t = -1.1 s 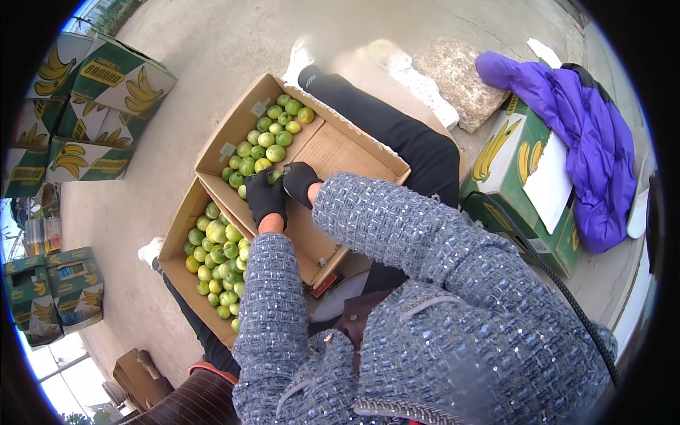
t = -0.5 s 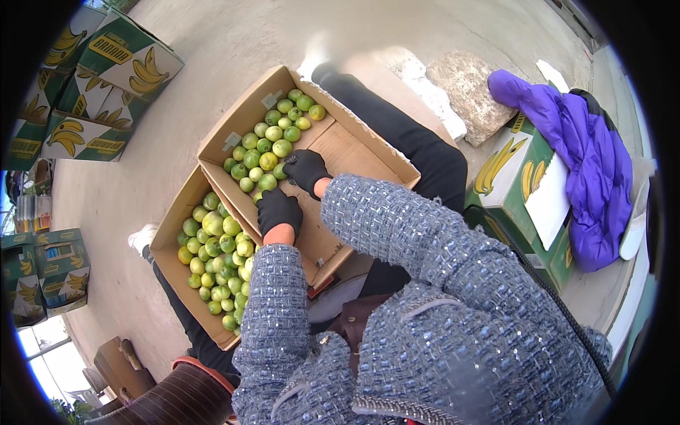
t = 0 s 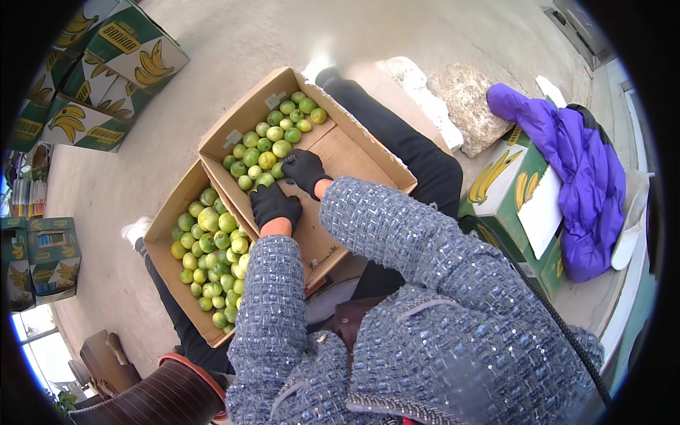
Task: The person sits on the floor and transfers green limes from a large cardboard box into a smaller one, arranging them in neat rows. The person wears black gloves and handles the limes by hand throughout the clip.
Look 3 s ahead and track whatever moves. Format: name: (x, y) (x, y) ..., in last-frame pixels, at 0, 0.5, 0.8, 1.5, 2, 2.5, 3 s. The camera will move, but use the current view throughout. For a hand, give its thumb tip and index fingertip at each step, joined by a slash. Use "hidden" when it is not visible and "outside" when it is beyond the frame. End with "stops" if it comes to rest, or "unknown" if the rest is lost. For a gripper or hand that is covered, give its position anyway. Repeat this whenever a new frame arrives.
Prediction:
green lime: (278, 170) (261, 197) stops
green lime: hidden hidden hidden (262, 196) (291, 160) (296, 165) (293, 159)
left hand: (294, 198)/(273, 186) (254, 229)/(248, 211) (231, 241)/(222, 221) (269, 218)/(240, 200) (282, 221)/(265, 202) (188, 274)/(177, 265) (212, 274)/(202, 264)
right hand: (280, 166)/(284, 163) (287, 163)/(287, 165) (300, 174)/(298, 168) (268, 189)/(265, 187) (291, 160)/(299, 156) (296, 163)/(304, 150) (297, 164)/(302, 151)

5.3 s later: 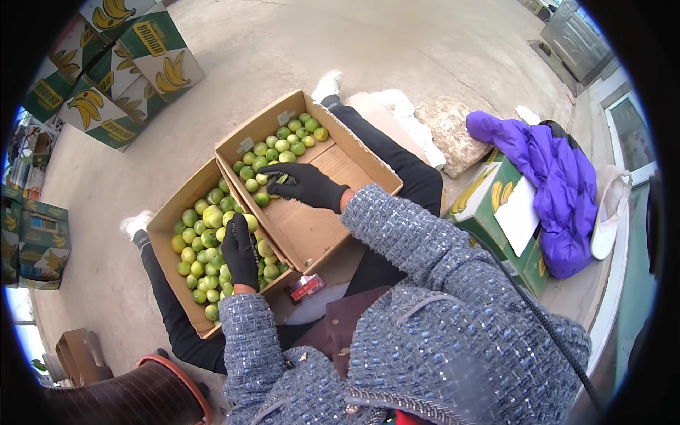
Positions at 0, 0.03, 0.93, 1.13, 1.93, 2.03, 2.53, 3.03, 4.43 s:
yellow-green lime: (249, 222) (254, 223) (306, 156) (309, 156) (317, 156) stops
pale green lime: hidden hidden hidden hidden (292, 212) (297, 179) (312, 147) (329, 152) (317, 151)
left hand: (240, 218)/(245, 214) (245, 219)/(250, 214) (271, 257)/(264, 238) (278, 257)/(266, 237) (300, 227)/(284, 211) (301, 224)/(284, 209) (317, 233)/(307, 218) unknown
right hand: (279, 192)/(271, 175) (265, 206)/(252, 187) (302, 163)/(307, 152) (303, 162)/(309, 150) (287, 217)/(284, 213) (293, 183)/(292, 180) (308, 150)/(315, 142) (324, 146)/(329, 153) (314, 147)/(320, 152)

